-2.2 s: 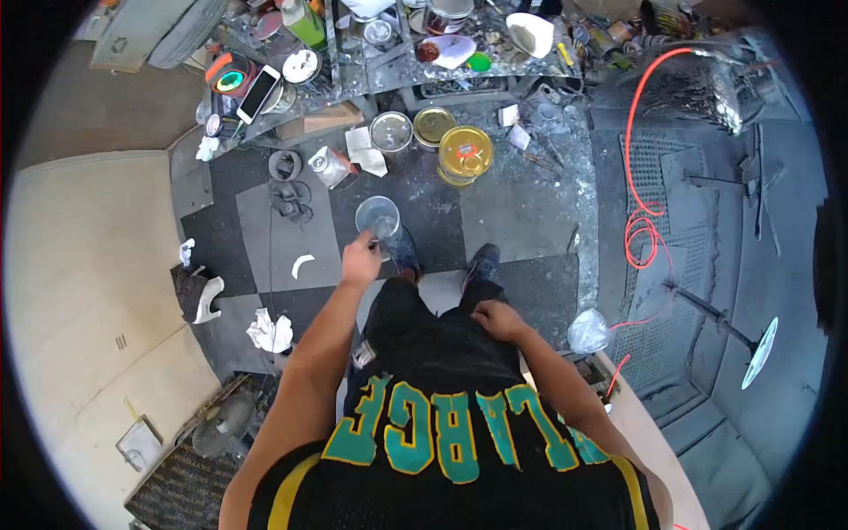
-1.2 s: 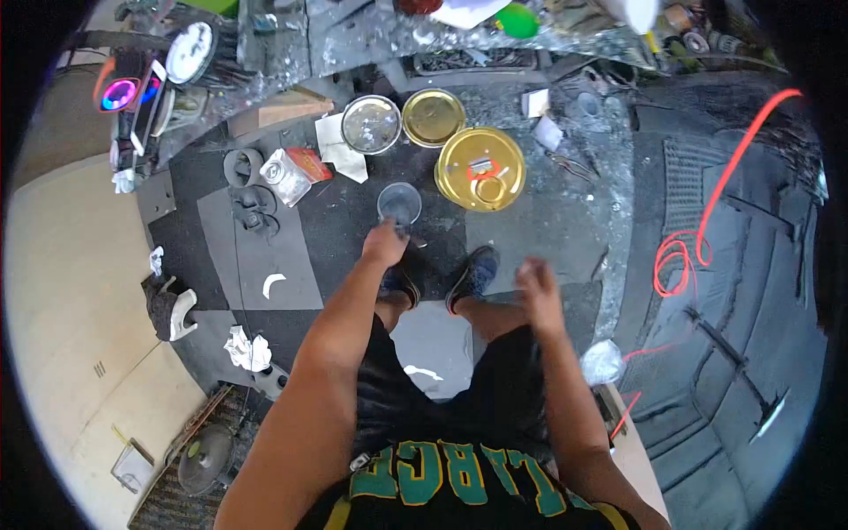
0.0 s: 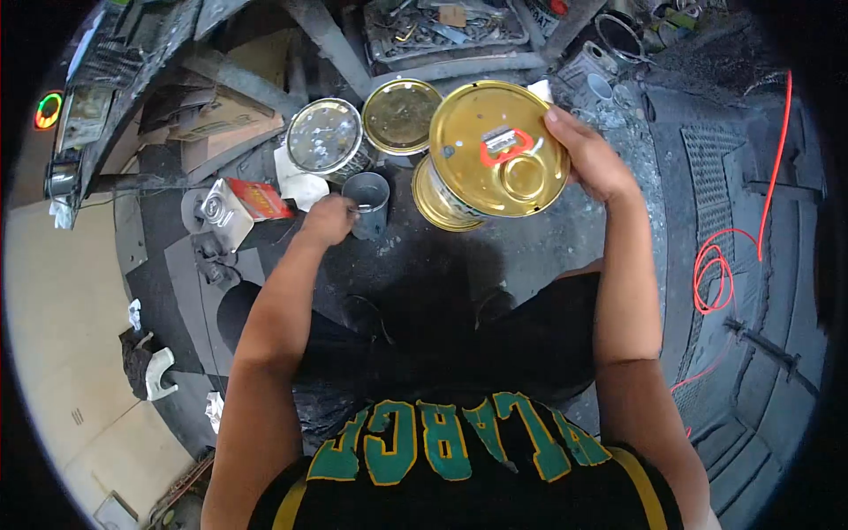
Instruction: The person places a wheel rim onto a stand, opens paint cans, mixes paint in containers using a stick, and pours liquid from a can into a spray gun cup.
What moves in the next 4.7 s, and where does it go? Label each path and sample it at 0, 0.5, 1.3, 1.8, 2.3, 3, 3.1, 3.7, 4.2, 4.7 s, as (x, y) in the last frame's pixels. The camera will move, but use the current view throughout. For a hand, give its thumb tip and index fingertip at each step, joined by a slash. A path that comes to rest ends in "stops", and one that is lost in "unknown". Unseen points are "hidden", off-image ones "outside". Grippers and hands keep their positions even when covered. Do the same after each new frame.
clear plastic mixing cup: (366, 201) (382, 206) stops
metal stirring stick: (355, 208) (369, 231) stops
green can with gold top and red handle: (496, 152) (498, 153) (588, 187) (560, 184) stops
left hand: (354, 216)/(352, 209) (363, 230)/(365, 221) (568, 243)/(537, 180) (477, 133)/(456, 92) (445, 136)/(406, 79) (408, 70)/(386, 77) (404, 68)/(385, 77) (401, 86)/(380, 81) (381, 79)/(368, 85) (379, 71)/(361, 86)
right hand: (545, 113)/(536, 113) (548, 113)/(532, 114) (612, 134)/(603, 152) (517, 113)/(534, 99) (439, 228)/(449, 150) (435, 226)/(447, 147) (435, 223)/(448, 147) (436, 221)/(449, 147) (426, 184)/(457, 121) (429, 184)/(458, 123)

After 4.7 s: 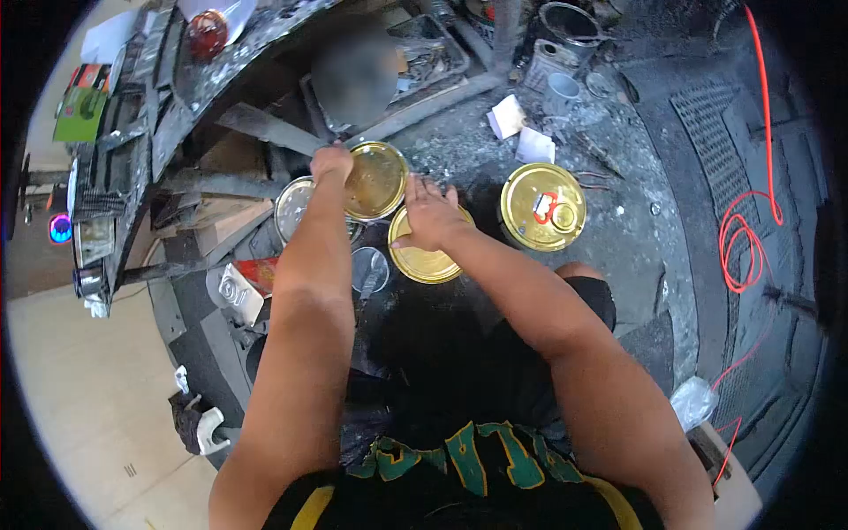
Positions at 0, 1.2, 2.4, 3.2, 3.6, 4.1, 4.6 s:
left hand: (339, 140)/(330, 157) (412, 193)/(370, 142) (394, 215)/(369, 148) (391, 214)/(370, 147) (394, 214)/(371, 147) (394, 213)/(371, 147) (406, 193)/(374, 142)
right hand: (399, 245)/(415, 176) (410, 242)/(414, 193) (411, 132)/(411, 130) (405, 104)/(408, 101) (428, 173)/(438, 172) (423, 168)/(444, 171) (422, 168)/(443, 194)

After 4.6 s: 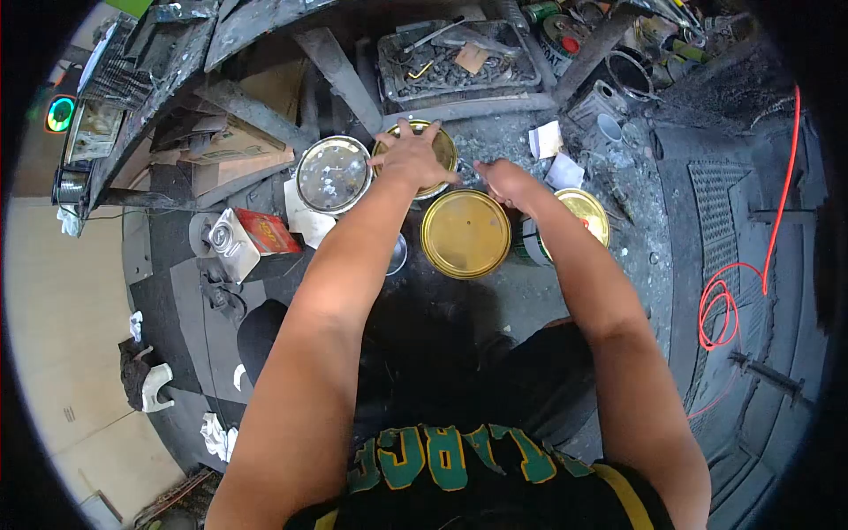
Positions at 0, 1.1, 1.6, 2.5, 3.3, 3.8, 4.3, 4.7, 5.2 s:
gold can with plain gold lid: (465, 235) (463, 237) (448, 268) (516, 161) (522, 142) stops
paint can with light blue label: (416, 163) (416, 163) (416, 163) (416, 163) (432, 182) (462, 237) stops
paint-speckled gold lid: (416, 159) (416, 159) (416, 159) (416, 159) (431, 180) (457, 234) (457, 232) (458, 229) (406, 196)
small metal scraper: (478, 170) (473, 175) (456, 210) (545, 120) (480, 153) (492, 189) (474, 199) (474, 171) (530, 141)
left hand: (458, 181)/(436, 122) (462, 259)/(439, 241) (449, 287)/(425, 268) (506, 181)/(489, 157) (436, 161)/(386, 157) (446, 286)/(422, 234) (478, 276)/(466, 205) (480, 274)/(474, 198) (408, 212)/(391, 158)
right hand: (475, 163)/(487, 193) (462, 183)/(483, 189) (451, 234)/(474, 229) (533, 128)/(547, 131) (461, 157)/(456, 177) (478, 214)/(496, 203) (476, 225)/(494, 203) (478, 200)/(497, 186) (519, 164)/(539, 165)

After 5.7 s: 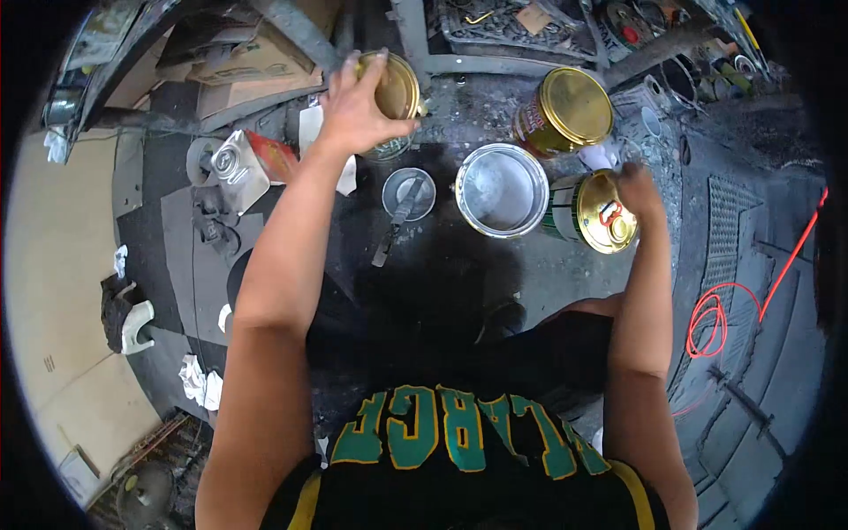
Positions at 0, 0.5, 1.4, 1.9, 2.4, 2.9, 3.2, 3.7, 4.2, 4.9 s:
clear plastic mixing cup: (408, 195) (408, 195) (419, 179) (406, 198) (412, 191) (399, 194) (404, 192) (405, 191) (414, 189) (419, 191)
metal stirring stick: (396, 225) (396, 225) (442, 188) (527, 196) (523, 175) (495, 209) (491, 207) (520, 168) (510, 192) (502, 184)
paint-speckled gold lid: (384, 90) (370, 103) stops
small metal scraper: (615, 175) (610, 195) stops
left hand: (406, 126)/(386, 50) (410, 111)/(404, 71) (411, 209)/(415, 151) (391, 240)/(392, 163) (394, 225)/(407, 154) (383, 232)/(392, 166) (386, 229)/(399, 167) (388, 223)/(397, 153) (395, 225)/(406, 152) (399, 227)/(412, 153)
right hand: (607, 172)/(621, 173) (607, 192)/(626, 183) (442, 191)/(447, 181) (542, 187)/(542, 187) (520, 175)/(519, 171) (504, 197)/(501, 198) (503, 190)/(503, 188) (524, 162)/(532, 161) (511, 190)/(512, 190) (501, 181)/(502, 176)

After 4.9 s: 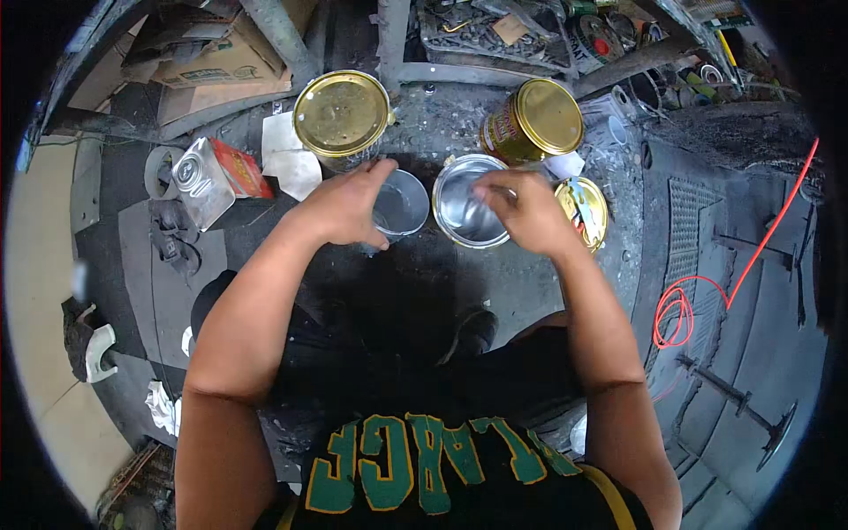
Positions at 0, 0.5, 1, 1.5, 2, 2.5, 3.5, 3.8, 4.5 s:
metal stirring stick: (488, 196) (492, 189) (506, 188) (494, 205) (484, 202) (485, 192) (496, 207) (498, 205) (500, 185)
right hand: (485, 193)/(485, 187) (499, 185)/(498, 181) (510, 184)/(511, 184) (514, 181)/(513, 180) (492, 205)/(489, 201) (477, 193)/(477, 188) (504, 195)/(501, 194) (505, 188)/(505, 187) (504, 175)/(509, 177)

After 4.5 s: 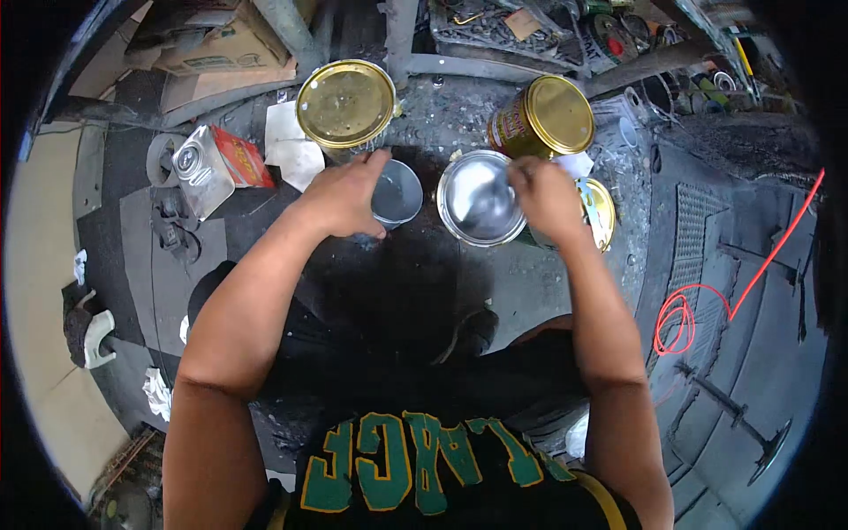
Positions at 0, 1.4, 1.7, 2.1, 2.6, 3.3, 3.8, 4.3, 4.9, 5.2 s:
metal stirring stick: (506, 183) (516, 216) (522, 205) (510, 222) (508, 213) (451, 193) (451, 180) (435, 181) (457, 186) (462, 194)
paint can with light blue label: (481, 199) (481, 199) (483, 198) (474, 222) (468, 226) (430, 221) (427, 213) (417, 212) (426, 212) (430, 215)
left hand: (376, 233)/(382, 158) (459, 264)/(420, 195) (468, 247)/(432, 185) (478, 278)/(433, 245) (484, 281)/(436, 225) (452, 269)/(415, 221) (448, 259)/(426, 214) (444, 256)/(425, 216) (452, 263)/(412, 213) (454, 268)/(411, 217)
right hand: (511, 173)/(516, 175) (542, 203)/(541, 191) (525, 200)/(520, 198) (530, 213)/(526, 208) (528, 192)/(517, 190) (445, 141)/(481, 165) (439, 128)/(486, 152) (417, 122)/(471, 149) (461, 142)/(487, 164) (472, 154)/(487, 163)

